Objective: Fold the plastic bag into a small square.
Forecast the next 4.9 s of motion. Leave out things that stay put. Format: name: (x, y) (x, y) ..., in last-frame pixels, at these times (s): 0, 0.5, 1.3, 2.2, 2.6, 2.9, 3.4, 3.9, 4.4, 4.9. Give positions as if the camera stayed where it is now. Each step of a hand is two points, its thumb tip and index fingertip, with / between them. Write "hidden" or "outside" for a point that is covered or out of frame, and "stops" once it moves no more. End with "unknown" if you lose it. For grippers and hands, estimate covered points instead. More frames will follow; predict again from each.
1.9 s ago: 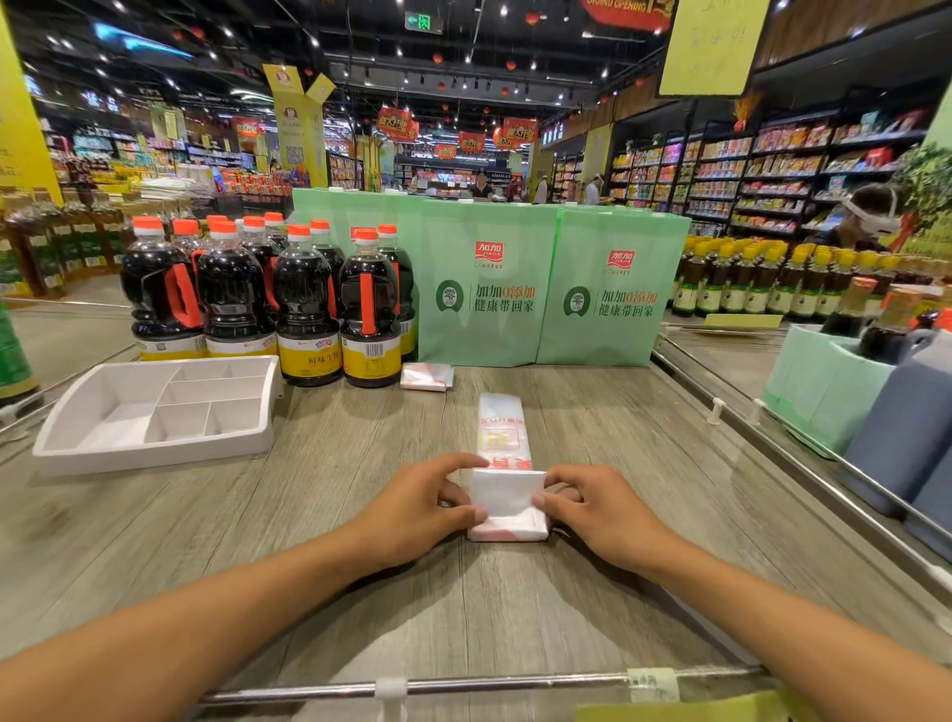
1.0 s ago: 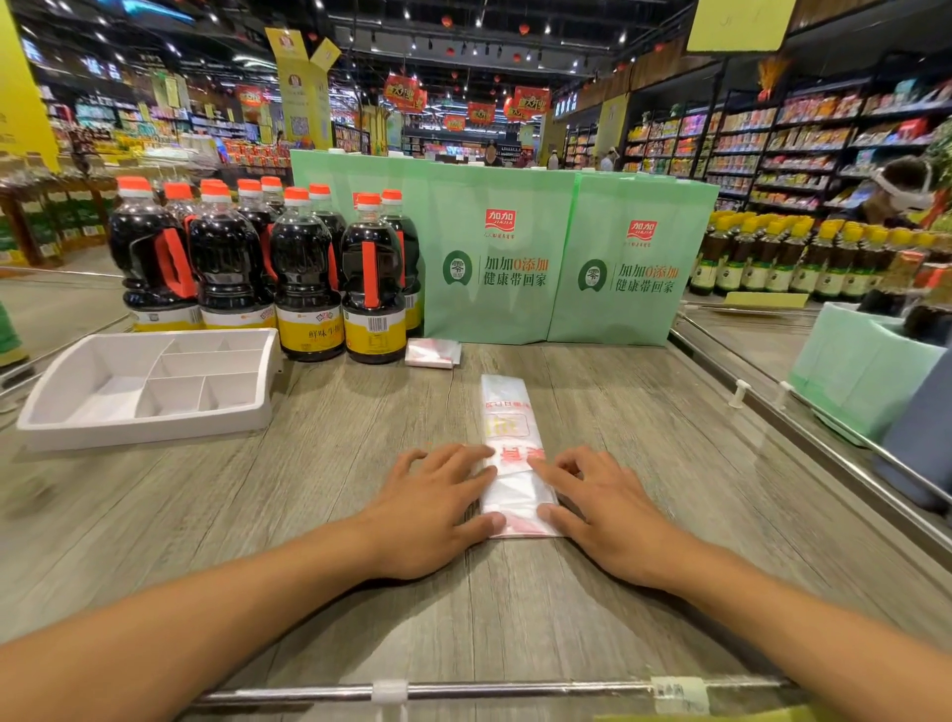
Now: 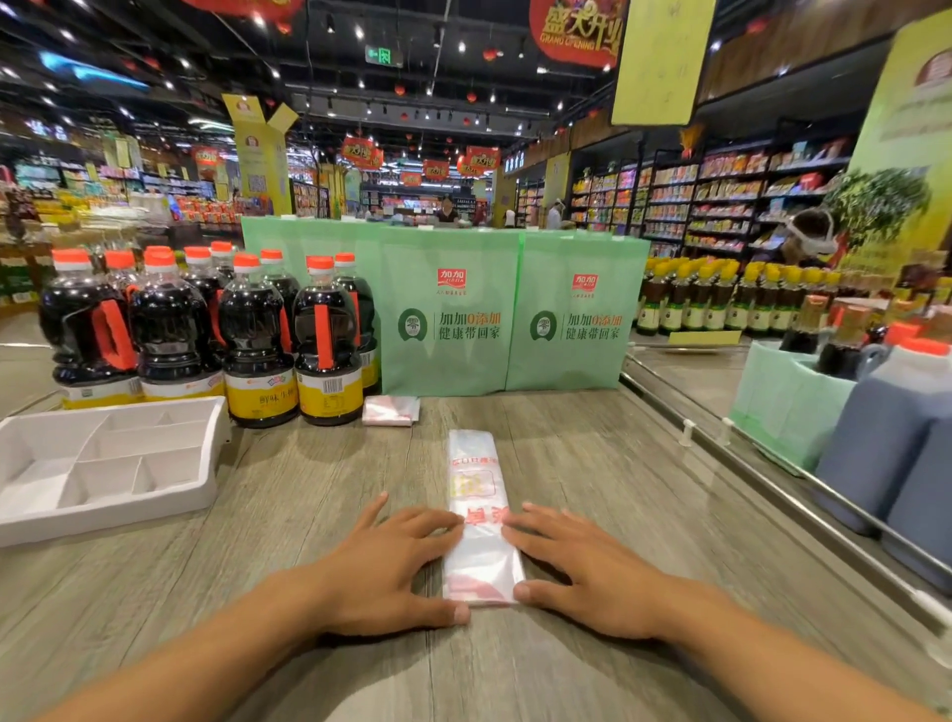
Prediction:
left hand: (468, 605)/(469, 518) (474, 571)/(474, 531) (470, 541)/(449, 560) (476, 559)/(476, 531) (473, 561)/(472, 529) (472, 560)/(469, 504) (476, 572)/(471, 536) (462, 546)/(465, 517) (459, 545)/(470, 486) (464, 550)/(472, 508)
right hand: (514, 587)/(499, 523) (513, 590)/(499, 529) (521, 536)/(532, 567) (518, 546)/(505, 499) (521, 550)/(498, 508) (523, 554)/(496, 513) (517, 561)/(495, 514) (517, 522)/(494, 508) (514, 520)/(499, 481) (515, 546)/(499, 506)

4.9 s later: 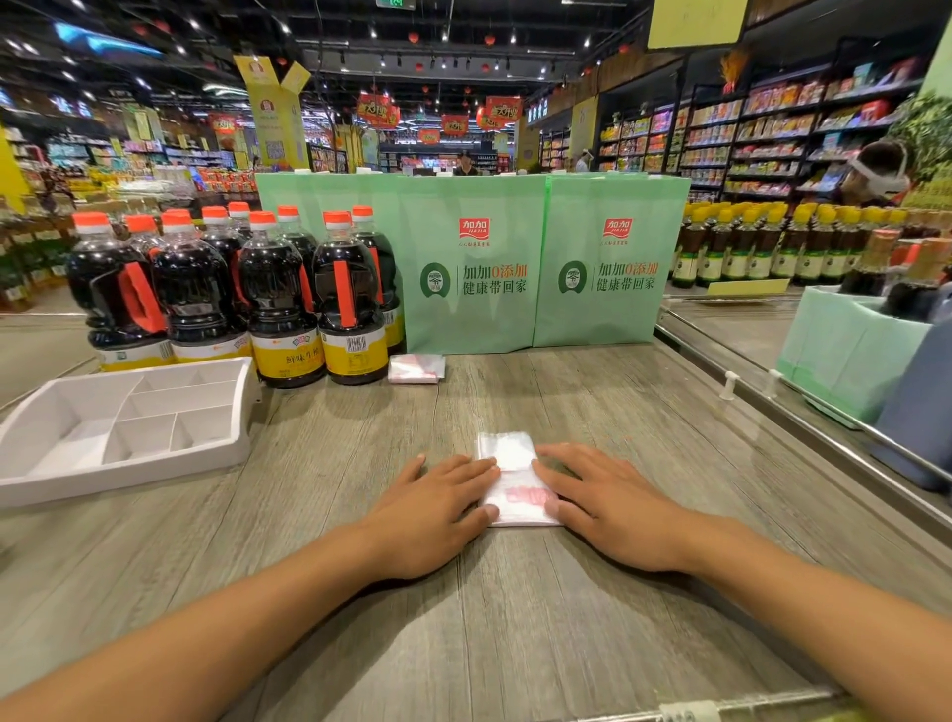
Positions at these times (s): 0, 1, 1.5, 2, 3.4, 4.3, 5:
folded white plastic bag with red print: (515, 482) (512, 488) (520, 478) (515, 484) (513, 495) (456, 356) (462, 367)
left hand: (494, 504)/(502, 463) (498, 534)/(498, 476) (494, 494)/(502, 428) (502, 507)/(492, 444) (491, 515)/(498, 460) (414, 417)/(418, 377) (414, 423)/(417, 395)
right hand: (546, 500)/(529, 460) (554, 530)/(533, 473) (549, 470)/(528, 420) (536, 486)/(525, 432) (532, 513)/(511, 468) (484, 360)/(457, 343) (471, 378)/(466, 358)

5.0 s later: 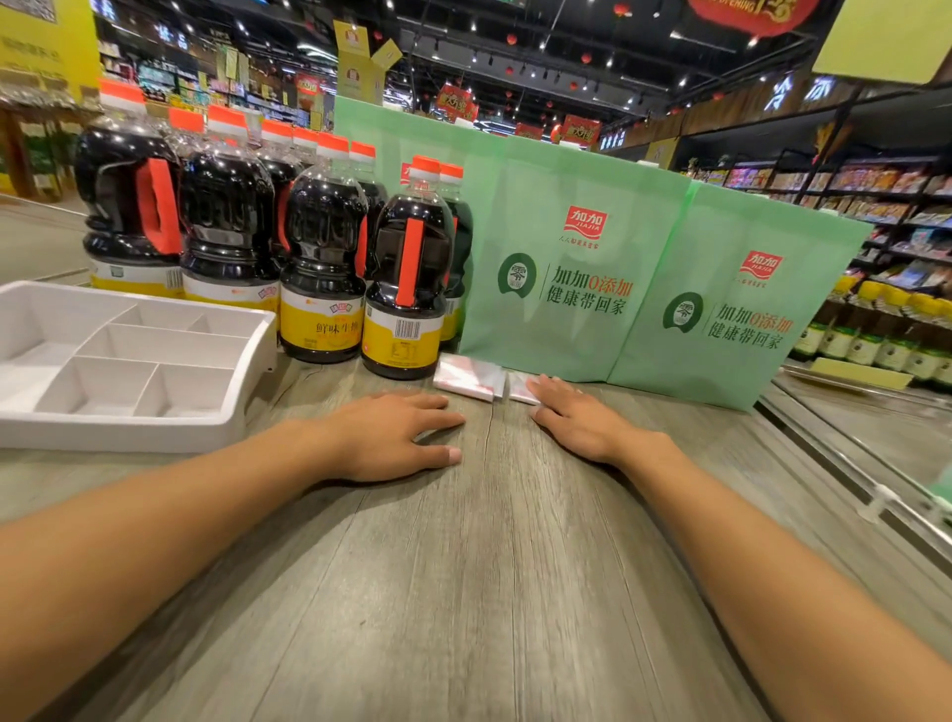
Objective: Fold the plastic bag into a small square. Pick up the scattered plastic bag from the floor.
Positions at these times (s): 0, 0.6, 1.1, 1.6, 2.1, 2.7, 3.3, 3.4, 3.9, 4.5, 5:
left hand: (461, 452)/(467, 412) (483, 468)/(490, 404) outside/(614, 645) unknown
right hand: (534, 406)/(531, 378) (579, 445)/(582, 381) outside unknown

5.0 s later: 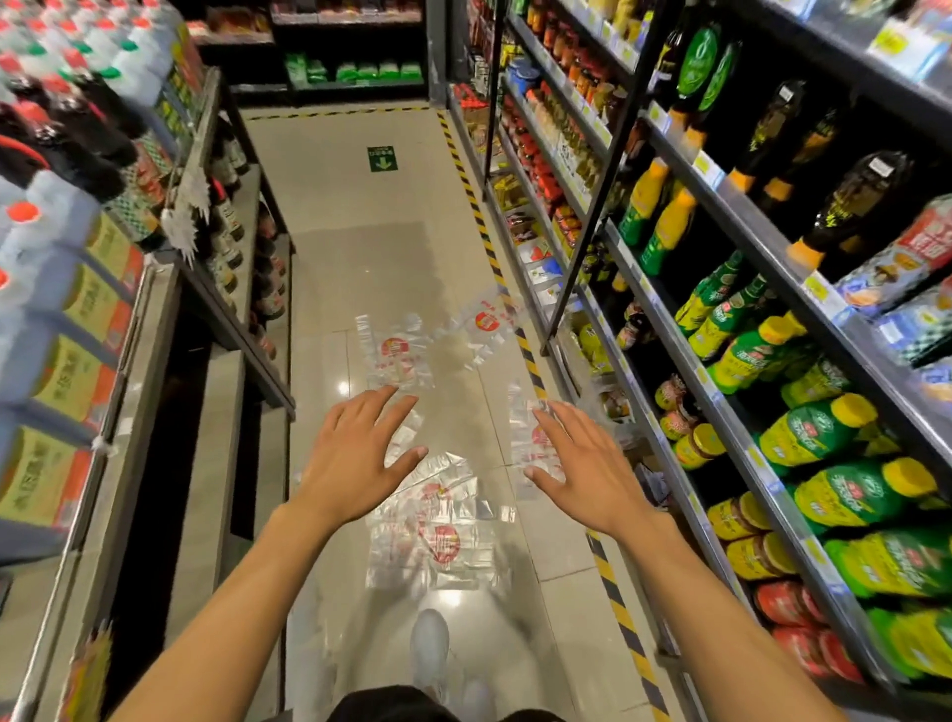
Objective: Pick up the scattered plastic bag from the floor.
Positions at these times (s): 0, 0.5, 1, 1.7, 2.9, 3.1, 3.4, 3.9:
clear plastic bag with red logo: (437, 548) (437, 548) (437, 548) (437, 548) (438, 548) (437, 535) (426, 508) (392, 483)
clear plastic bag with red logo: (434, 488) (434, 488) (434, 488) (434, 488) (432, 496) (438, 490) (439, 469) (402, 429)
left hand: (421, 445)/(410, 399) (436, 363)/(426, 332) (484, 345)/(466, 327) (454, 457)/(442, 440) (430, 506)/(430, 507) (424, 500)/(427, 504) (417, 489)/(417, 489) (382, 468)/(382, 464)
right hand: (530, 464)/(541, 406) (524, 384)/(537, 344) (539, 356)/(543, 325) (493, 447)/(488, 422) (443, 475)/(445, 471) (450, 469)/(453, 469) (455, 455)/(460, 453) (442, 424)/(446, 423)

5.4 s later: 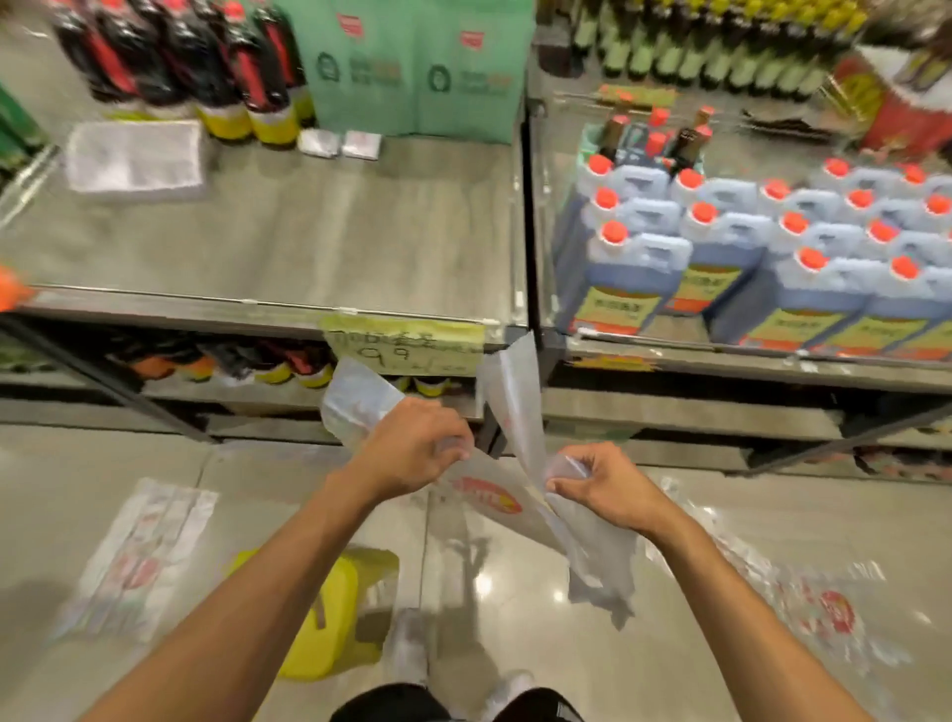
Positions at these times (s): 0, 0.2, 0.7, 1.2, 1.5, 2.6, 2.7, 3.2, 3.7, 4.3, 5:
clear plastic bag with red logo: (476, 488) (406, 463) (321, 363) (279, 232) (254, 223) (299, 258) (297, 254) (293, 247) (293, 247) hidden hidden
clear plastic bag with red logo: (553, 476) (482, 441) (430, 378) (377, 192) (351, 188) (359, 229) (359, 225) (326, 240) (326, 240) hidden hidden
left hand: (467, 455)/(465, 452) (392, 422)/(389, 419) (325, 288)/(320, 288) (236, 117)/(227, 114) (231, 121)/(220, 113) (302, 205)/(304, 193) (309, 208)/(313, 194) (415, 260)/(423, 241) (579, 416)/(592, 385) (785, 573)/(814, 543) outside
right hand: (548, 484)/(544, 482) (465, 444)/(460, 440) (373, 319)/(386, 317) (291, 123)/(291, 121) (283, 98)/(301, 128) (372, 212)/(385, 194) (377, 217)/(389, 198) (452, 271)/(475, 257) (612, 462)/(648, 435) (823, 668)/(883, 670) outside

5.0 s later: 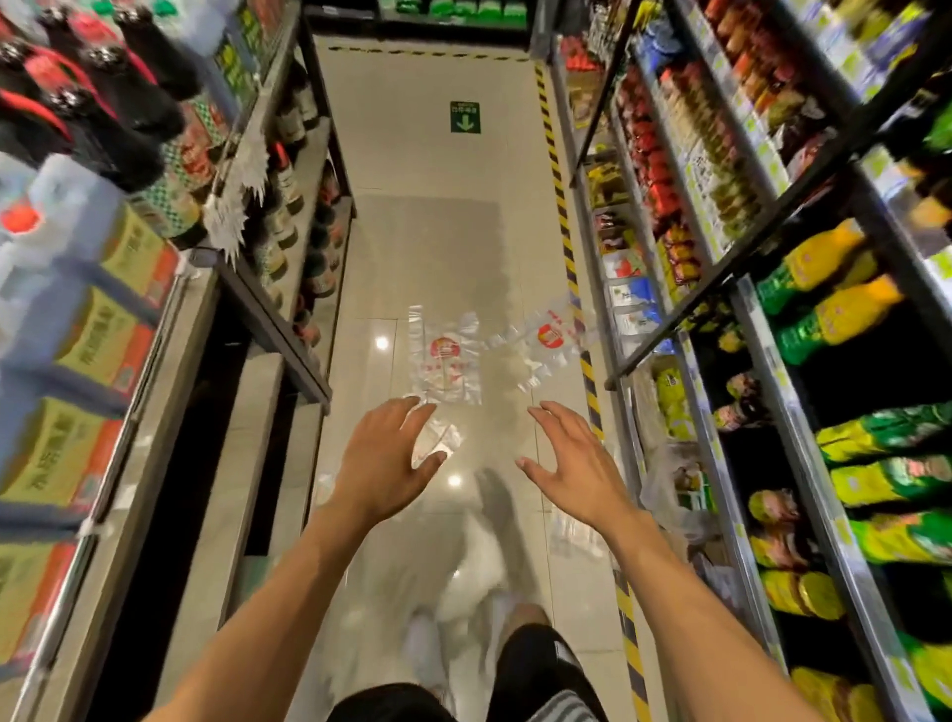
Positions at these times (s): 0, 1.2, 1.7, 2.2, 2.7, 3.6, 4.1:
clear plastic bag with red logo: (431, 439) (431, 439) (431, 439) (431, 439) (396, 449) (394, 411) (362, 369)
clear plastic bag with red logo: (445, 359) (445, 359) (445, 359) (445, 359) (443, 357) (439, 357) (406, 336)
left hand: (441, 453)/(427, 410) (392, 279)/(369, 268) (391, 315)/(372, 315) (401, 380)/(384, 377) (409, 423)/(389, 409) (388, 397)/(388, 397) (372, 366)/(370, 360)
right hand: (521, 459)/(535, 409) (435, 259)/(422, 237) (423, 297)/(404, 285) (419, 359)/(404, 349) (425, 381)/(405, 374) (419, 346)/(419, 346) (398, 300)/(400, 303)

